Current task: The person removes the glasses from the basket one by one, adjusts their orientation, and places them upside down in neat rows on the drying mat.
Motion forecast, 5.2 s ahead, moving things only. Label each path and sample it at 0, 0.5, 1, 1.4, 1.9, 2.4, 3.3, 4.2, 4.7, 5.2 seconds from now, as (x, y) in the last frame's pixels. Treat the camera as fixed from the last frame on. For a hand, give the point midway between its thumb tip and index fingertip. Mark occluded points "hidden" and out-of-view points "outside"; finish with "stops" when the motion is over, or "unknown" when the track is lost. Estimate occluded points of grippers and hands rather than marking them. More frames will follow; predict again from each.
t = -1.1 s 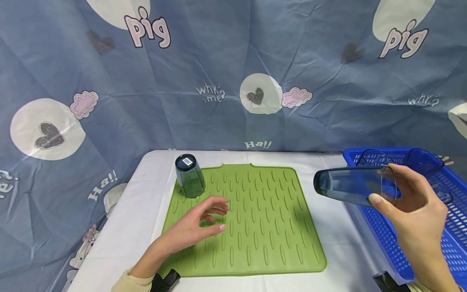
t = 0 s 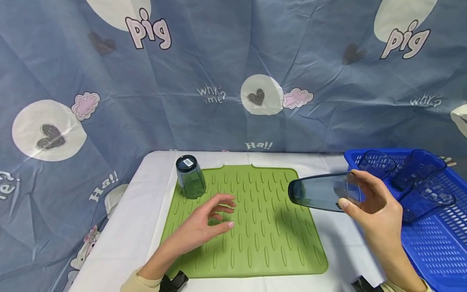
translucent blue drinking glass: (326, 192) (311, 197) (295, 206) (287, 213) (278, 223) (275, 225) (270, 221) (261, 213) (253, 205) (242, 202)
left hand: (231, 212) (235, 213) (239, 219) (245, 221) (250, 226) (251, 229) (246, 223) (237, 215) (230, 207) (221, 199)
right hand: (343, 187) (325, 192) (312, 199) (306, 203) (300, 212) (295, 214) (291, 214) (300, 208) stops

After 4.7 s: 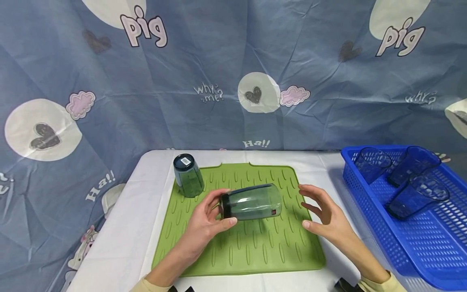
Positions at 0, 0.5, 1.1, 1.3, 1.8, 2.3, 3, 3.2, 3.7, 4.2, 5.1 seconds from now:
translucent blue drinking glass: (251, 203) (239, 200) (225, 190) (226, 189) (230, 180) (237, 172) (241, 170) stops
left hand: (228, 206) (219, 198) (209, 188) (208, 185) (213, 174) (223, 165) (236, 159) (238, 158) (238, 158) (240, 159) (241, 161)

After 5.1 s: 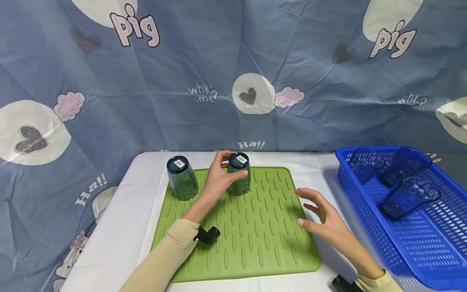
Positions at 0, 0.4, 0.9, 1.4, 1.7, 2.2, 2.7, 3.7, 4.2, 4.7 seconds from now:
left hand: (236, 162) (232, 162) (226, 166) (219, 179) (214, 190) (216, 208) (220, 217) (224, 225) stops
right hand: (293, 205) (294, 205) (293, 205) (293, 205) (293, 204) (293, 204) (294, 203) (314, 207) (335, 206) (346, 196)

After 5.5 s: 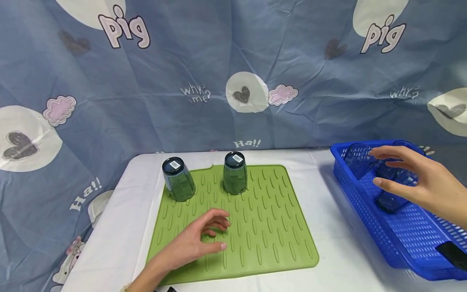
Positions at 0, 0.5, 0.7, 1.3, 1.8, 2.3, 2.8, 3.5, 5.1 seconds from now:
right hand: (365, 168) (376, 156) (385, 156) (399, 161) (398, 172) (399, 176) (399, 177) (403, 172) unknown

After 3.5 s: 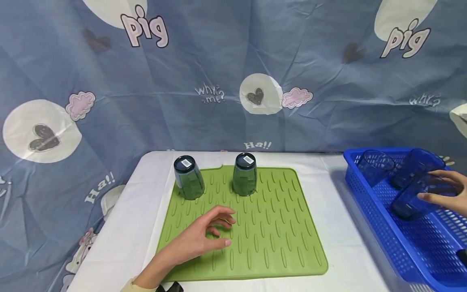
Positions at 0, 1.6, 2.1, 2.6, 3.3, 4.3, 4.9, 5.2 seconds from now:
translucent blue drinking glass: (422, 196) hidden hidden hidden (377, 176) (339, 190) (327, 194) (319, 197)
left hand: (229, 226) (229, 226) (229, 227) (230, 226) (229, 225) (233, 220) (236, 217) (239, 218)

